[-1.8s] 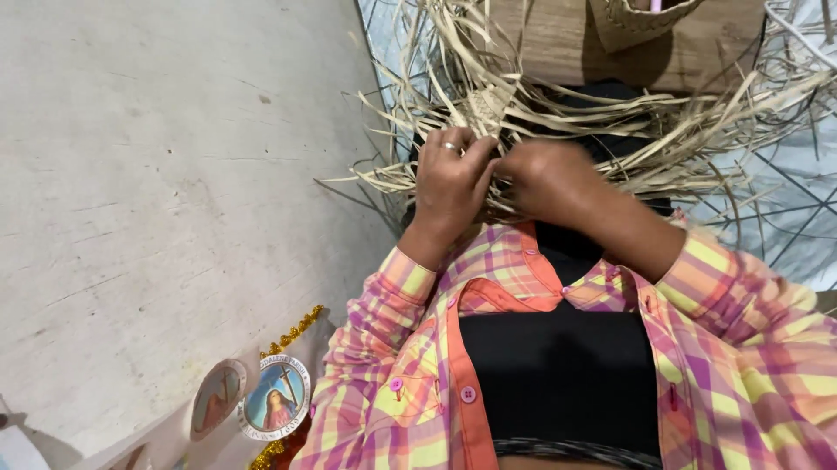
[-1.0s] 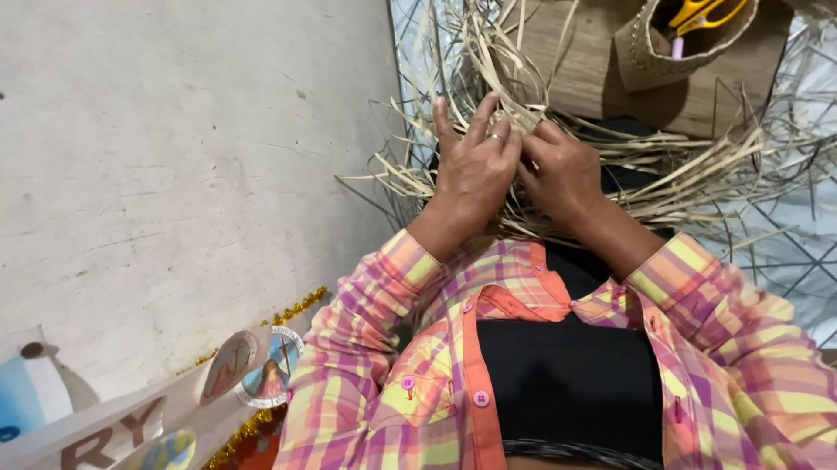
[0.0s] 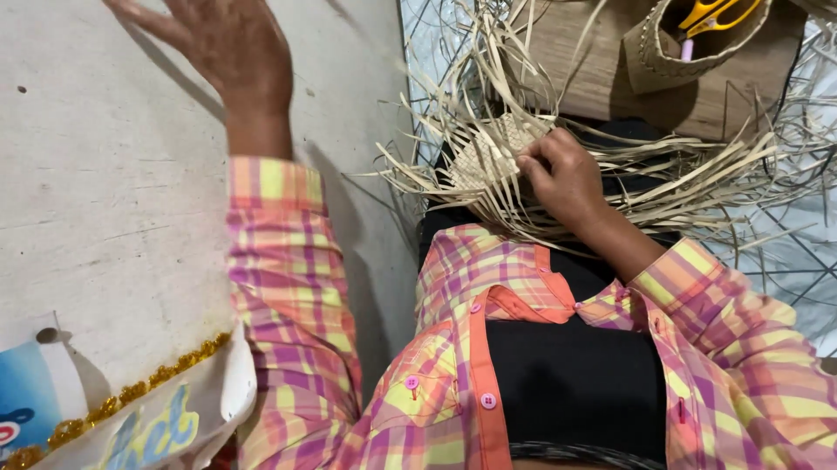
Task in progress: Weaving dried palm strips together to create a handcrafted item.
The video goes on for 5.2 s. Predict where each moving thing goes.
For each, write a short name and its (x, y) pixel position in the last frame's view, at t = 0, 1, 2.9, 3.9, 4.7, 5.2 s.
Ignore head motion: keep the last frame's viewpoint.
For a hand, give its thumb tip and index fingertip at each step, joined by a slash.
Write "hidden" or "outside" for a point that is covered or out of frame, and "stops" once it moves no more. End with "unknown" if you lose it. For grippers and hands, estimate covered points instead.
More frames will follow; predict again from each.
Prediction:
left hand: outside (468, 142)/(477, 142) unknown
right hand: (525, 160)/(530, 162) (520, 160)/(516, 155) (503, 158)/(501, 156) (509, 161)/(508, 152) (518, 161)/(523, 160) (509, 169)/(505, 166)

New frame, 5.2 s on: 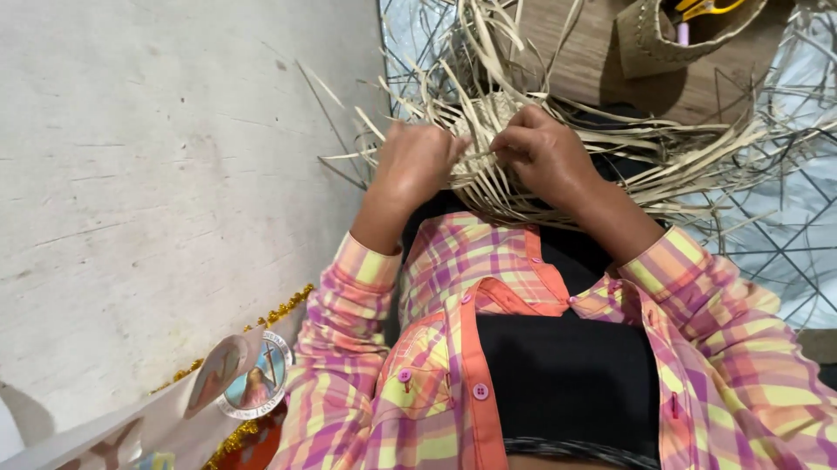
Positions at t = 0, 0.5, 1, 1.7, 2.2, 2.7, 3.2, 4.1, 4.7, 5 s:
woven palm piece with loose strips: (481, 131) (484, 133) (480, 138) (480, 148) (479, 146) (471, 145) (469, 140) (474, 133) stops
left hand: (466, 141)/(438, 160) (479, 164)/(466, 184) (479, 181)/(474, 185) (479, 191)/(478, 190) (483, 195)/(480, 196) (476, 199)/(482, 193) (486, 195)/(482, 192) (484, 198)/(482, 199) (486, 199)/(478, 205) (485, 193)/(492, 187)
right hand: (500, 156)/(497, 152) (539, 121)/(530, 112) (510, 149)/(496, 133) (503, 141)/(490, 120) (495, 167)/(499, 154) (508, 171)/(486, 143) (518, 119)/(514, 88) (490, 178)/(496, 177) (492, 181)/(498, 175) (511, 219)/(512, 211)

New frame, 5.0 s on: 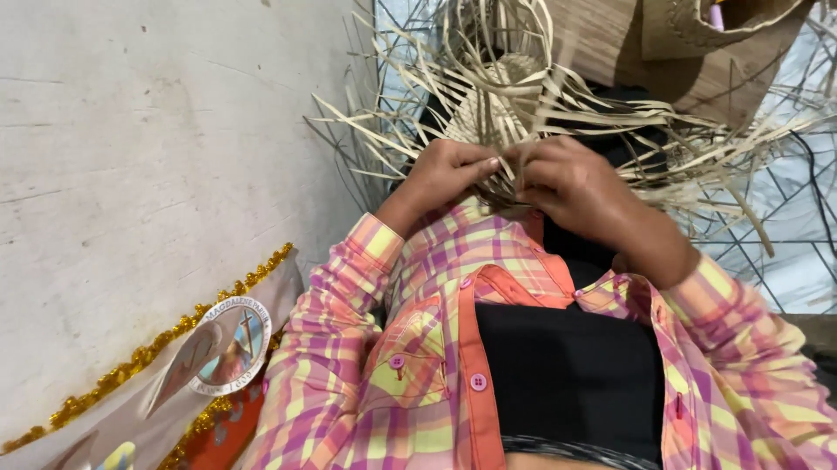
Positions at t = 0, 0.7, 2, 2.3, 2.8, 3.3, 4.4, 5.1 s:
left hand: (495, 168)/(502, 161) (489, 157)/(493, 149) (495, 153)/(497, 153) (497, 159)/(495, 155) (503, 175)/(502, 168) (503, 177)/(502, 176) (511, 174)/(502, 184) (510, 174)/(505, 180)
right hand: (522, 197)/(525, 188) (524, 160)/(526, 164) (496, 169)/(500, 159) (522, 196)/(511, 182) (513, 146)/(499, 128) (507, 156)/(509, 143) (523, 191)/(556, 199) (526, 152)/(532, 162)

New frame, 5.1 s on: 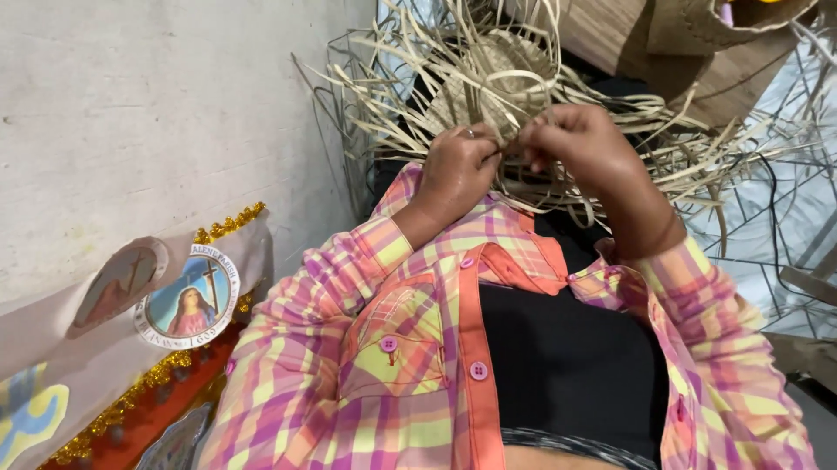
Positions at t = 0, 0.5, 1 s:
right hand: (526, 134)/(530, 144) (563, 82)/(559, 86) (505, 135)/(532, 138)

